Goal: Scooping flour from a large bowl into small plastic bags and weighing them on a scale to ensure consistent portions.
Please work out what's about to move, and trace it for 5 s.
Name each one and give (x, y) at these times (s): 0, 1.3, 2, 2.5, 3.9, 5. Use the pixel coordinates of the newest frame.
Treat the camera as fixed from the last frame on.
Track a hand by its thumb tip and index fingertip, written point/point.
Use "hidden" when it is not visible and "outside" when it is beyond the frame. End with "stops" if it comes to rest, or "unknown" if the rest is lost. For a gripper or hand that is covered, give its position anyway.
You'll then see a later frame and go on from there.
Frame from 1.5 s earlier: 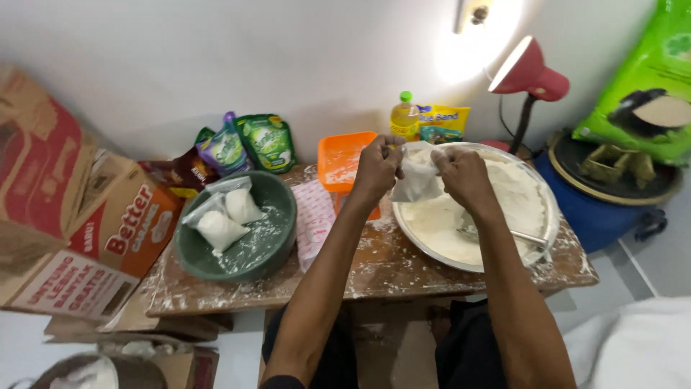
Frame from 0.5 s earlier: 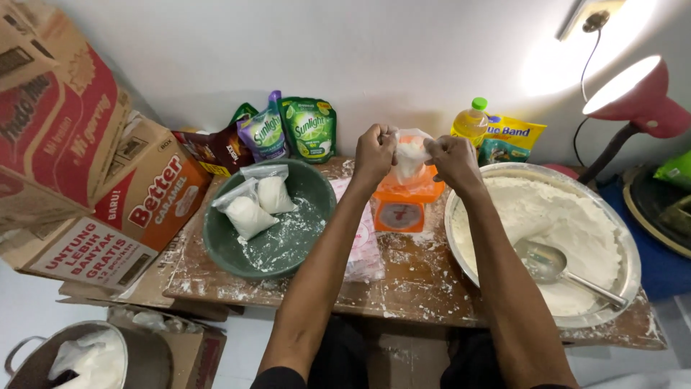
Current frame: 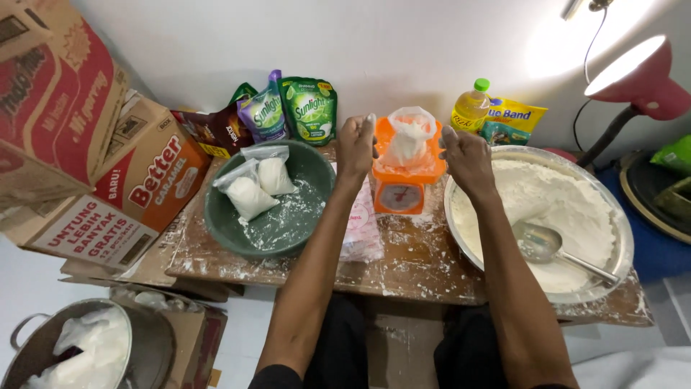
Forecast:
small open plastic bag of flour: (409, 138) (409, 138) (409, 138) (411, 139) (477, 153) (531, 245)
left hand: (370, 118)/(373, 125) (363, 201)/(367, 202) (373, 171)/(379, 171) (395, 119)/(394, 125) (465, 130)/(466, 135) (542, 224)/(539, 224)
right hand: (444, 125)/(438, 144) (454, 208)/(450, 216) (447, 183)/(442, 195) (438, 125)/(430, 149) (503, 147)/(490, 159) (555, 241)/(549, 252)

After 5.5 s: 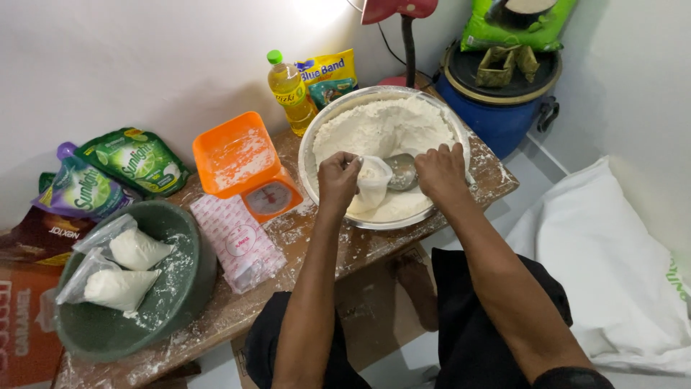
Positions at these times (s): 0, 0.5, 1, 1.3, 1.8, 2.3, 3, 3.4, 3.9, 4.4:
metal flour scoop: (407, 172) (440, 157) (423, 155) (424, 152) (426, 165) (383, 166) (414, 145) (421, 162) (412, 170) (398, 177)
left hand: (360, 160)/(362, 160) (360, 161)/(361, 162) (359, 163)/(361, 165) (360, 164)/(360, 166) (362, 161)/(360, 170) (361, 165)/(362, 167) (357, 167)/(357, 166) (354, 168)/(355, 166) (354, 179)/(355, 167) (354, 181)/(355, 167)
right hand: (423, 165)/(425, 173) (461, 155)/(462, 168) (448, 156)/(446, 168) (444, 161)/(444, 167) (447, 175)/(462, 186) (394, 153)/(403, 160) (453, 134)/(458, 158) (446, 155)/(447, 161) (433, 170)/(435, 170) (398, 163)/(408, 170)

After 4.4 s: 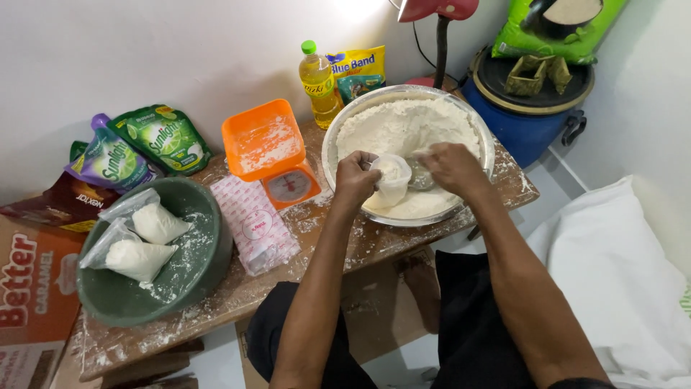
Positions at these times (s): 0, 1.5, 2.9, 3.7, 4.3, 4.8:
small open plastic bag of flour: (391, 180) (340, 141) (254, 128) stops
left hand: (376, 175)/(378, 162) (311, 115)/(309, 112) (198, 110)/(214, 121) (226, 207)/(238, 206) (230, 218)/(243, 219) (212, 187)/(222, 186)
right hand: (422, 161)/(430, 169) (355, 114)/(370, 133) (266, 95)/(286, 123) (315, 162)/(323, 177) (314, 166)/(317, 179) (305, 160)/(311, 175)

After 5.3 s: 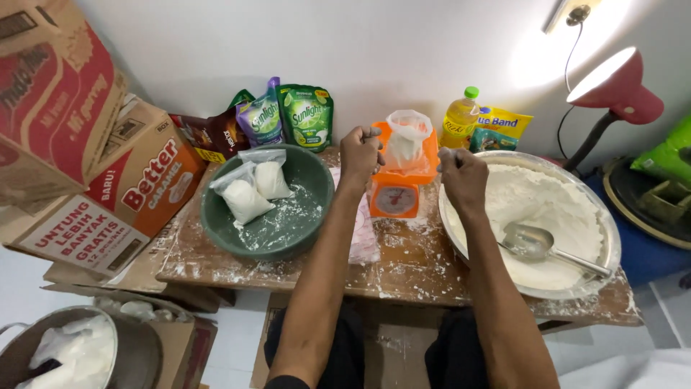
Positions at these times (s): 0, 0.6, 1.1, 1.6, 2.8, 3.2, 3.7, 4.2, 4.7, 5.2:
small open plastic bag of flour: (407, 139) (407, 138) (407, 135) (430, 125) (510, 231) (509, 241) (501, 241) (506, 239) stops
metal flour scoop: (536, 244) (536, 244) (536, 244) (536, 244) (536, 244) (536, 244) (536, 246) (591, 254) (563, 245) (573, 241)
left hand: (374, 143)/(378, 134) (394, 114)/(390, 121) (396, 114)/(400, 123) (419, 99)/(424, 103) (514, 205)/(511, 203) (516, 217)/(509, 219) stops
right hand: (441, 148)/(438, 167) (425, 118)/(421, 145) (421, 123)/(419, 141) (452, 110)/(444, 131) (534, 215)/(528, 225) (532, 242)/(528, 247) (562, 251)/(556, 258) (628, 261)/(625, 271) (593, 250)/(588, 261) (590, 264)/(597, 267)

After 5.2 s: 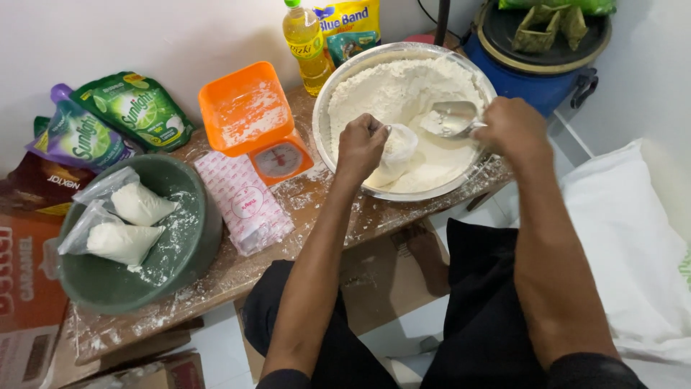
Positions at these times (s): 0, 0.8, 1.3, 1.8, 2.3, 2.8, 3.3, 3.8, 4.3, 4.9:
small open plastic bag of flour: (396, 151) (396, 152) (391, 157) (393, 150) (391, 154) (390, 154) (385, 142) (363, 124) (301, 103) (231, 87)
metal flour scoop: (458, 120) (419, 135) (429, 124) (447, 130) (437, 138) (422, 142) stops
left hand: (387, 129)/(383, 132) (385, 126)/(382, 136) (383, 126)/(383, 132) (380, 127)/(379, 128) (379, 129)/(380, 130) (378, 144)/(380, 126) (367, 119)/(359, 110) (342, 94)/(332, 87) (262, 69)/(255, 61) (186, 57)/(178, 50)
right hand: (476, 137)/(485, 136) (461, 135)/(457, 149) (483, 130)/(474, 139) (477, 121)/(475, 130) (464, 120)/(466, 135) (403, 138)/(408, 142) (400, 123)/(403, 131) (378, 93)/(386, 111) (313, 64)/(320, 82) (237, 48)/(243, 62)

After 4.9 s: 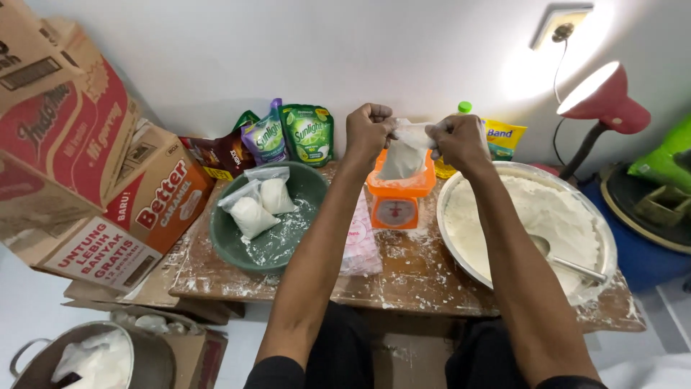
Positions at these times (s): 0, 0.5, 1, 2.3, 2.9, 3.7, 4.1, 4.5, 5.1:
small open plastic bag of flour: (407, 150) (401, 157) (401, 159) (401, 159) (401, 159) (404, 158) (406, 154) (430, 158) (502, 216)
left hand: (394, 122)/(390, 115) (388, 129)/(386, 127) (363, 144)/(362, 149) (354, 222)/(357, 218) (377, 181)/(379, 178) (395, 132)/(392, 142) (391, 135)/(395, 141) (417, 134)/(421, 140) (501, 189)/(491, 189)
right hand: (434, 130)/(432, 139) (421, 141)/(421, 153) (442, 154)/(438, 172) (457, 220)/(450, 230) (440, 189)/(436, 202) (421, 139)/(421, 160) (419, 140)/(420, 155) (452, 139)/(449, 155) (531, 192)/(525, 208)

